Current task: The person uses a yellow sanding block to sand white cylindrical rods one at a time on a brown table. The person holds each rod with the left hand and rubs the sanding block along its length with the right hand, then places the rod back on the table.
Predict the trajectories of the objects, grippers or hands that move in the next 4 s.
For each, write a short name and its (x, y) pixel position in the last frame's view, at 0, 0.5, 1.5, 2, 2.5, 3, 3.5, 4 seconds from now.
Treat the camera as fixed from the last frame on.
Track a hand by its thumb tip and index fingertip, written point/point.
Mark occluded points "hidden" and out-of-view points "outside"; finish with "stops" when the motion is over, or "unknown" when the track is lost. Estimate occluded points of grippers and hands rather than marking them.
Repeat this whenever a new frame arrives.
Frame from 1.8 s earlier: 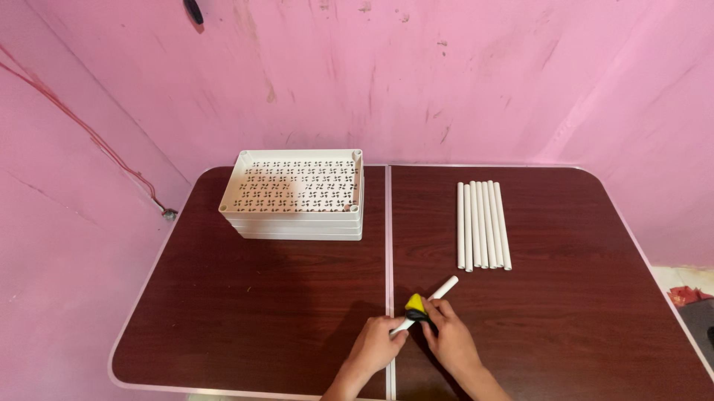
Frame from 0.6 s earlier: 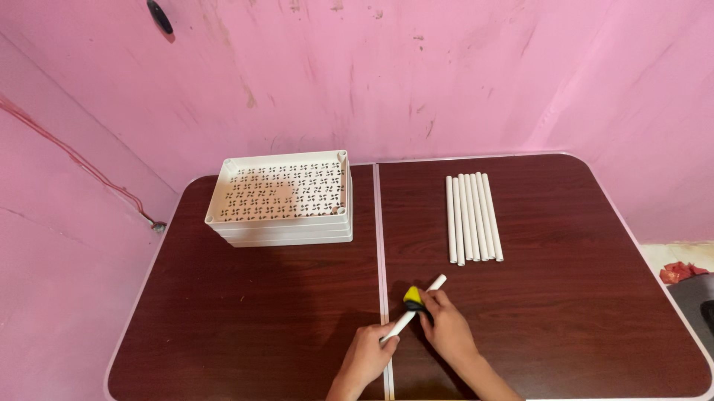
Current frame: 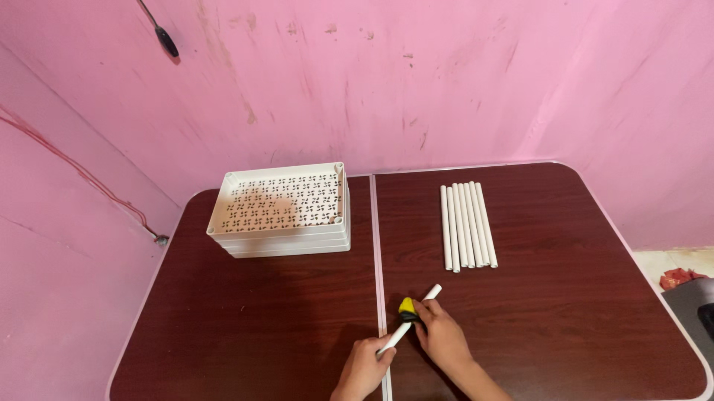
yellow and black sanding block: (408, 310) (411, 307) (427, 286) (427, 288) (401, 318) (405, 310) (429, 285) (424, 295)
right hand: (417, 324)/(415, 302) (419, 324)/(416, 300) (433, 299)/(433, 280) (434, 302)/(431, 281) (415, 332)/(405, 309) (415, 327)/(411, 301) (435, 300)/(434, 280) (432, 308)/(429, 288)

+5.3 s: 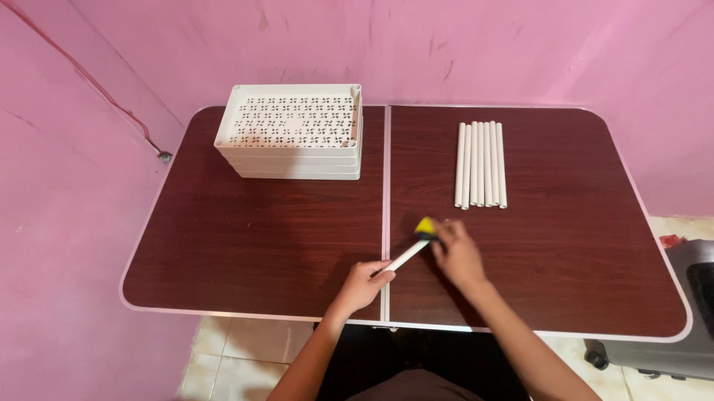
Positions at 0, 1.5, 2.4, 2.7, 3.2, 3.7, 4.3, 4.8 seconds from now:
white cylindrical rod: (408, 252) (436, 266) (431, 256) (442, 267) (432, 262) (428, 262) (432, 267) (434, 268)
yellow and black sanding block: (426, 229) (446, 251) (424, 267) (489, 223) (451, 238) (436, 254) (457, 238) (461, 234)
left hand: (395, 271)/(396, 261) (422, 303)/(423, 273) (415, 295)/(417, 264) (419, 307)/(422, 276) (411, 304)/(414, 276) (414, 304)/(416, 271) (419, 312)/(423, 278) (422, 316)/(429, 288)
right hand: (436, 245)/(431, 222) (458, 271)/(453, 241) (435, 283)/(434, 251) (490, 238)/(493, 212) (459, 259)/(459, 227) (449, 273)/(442, 241) (463, 259)/(462, 226) (466, 254)/(467, 224)

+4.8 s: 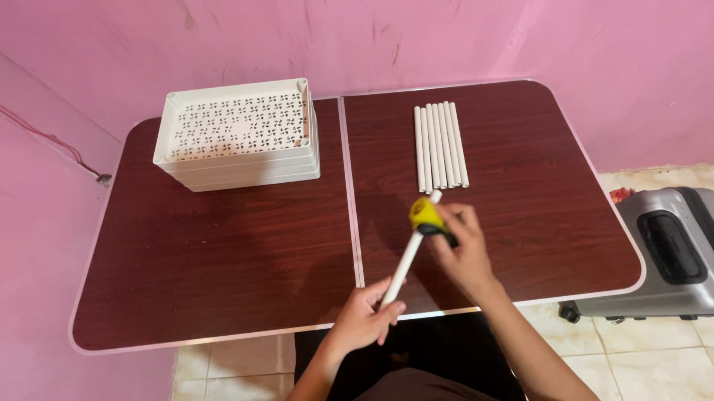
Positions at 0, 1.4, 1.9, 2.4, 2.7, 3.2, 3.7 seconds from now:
yellow and black sanding block: (428, 218) (398, 263) (419, 253) (425, 227) (417, 232) (400, 262) (405, 269)
left hand: (402, 306)/(406, 277) (392, 308)/(397, 285) (398, 298)/(402, 273) (393, 293)/(392, 264) (387, 289)/(388, 263) (397, 295)/(393, 276) (400, 296)/(409, 287)
right hand: (436, 237)/(433, 208) (411, 277)/(403, 244) (429, 271)/(422, 241) (431, 248)/(430, 218) (427, 250)/(425, 221) (414, 278)/(406, 246) (416, 278)/(411, 249)

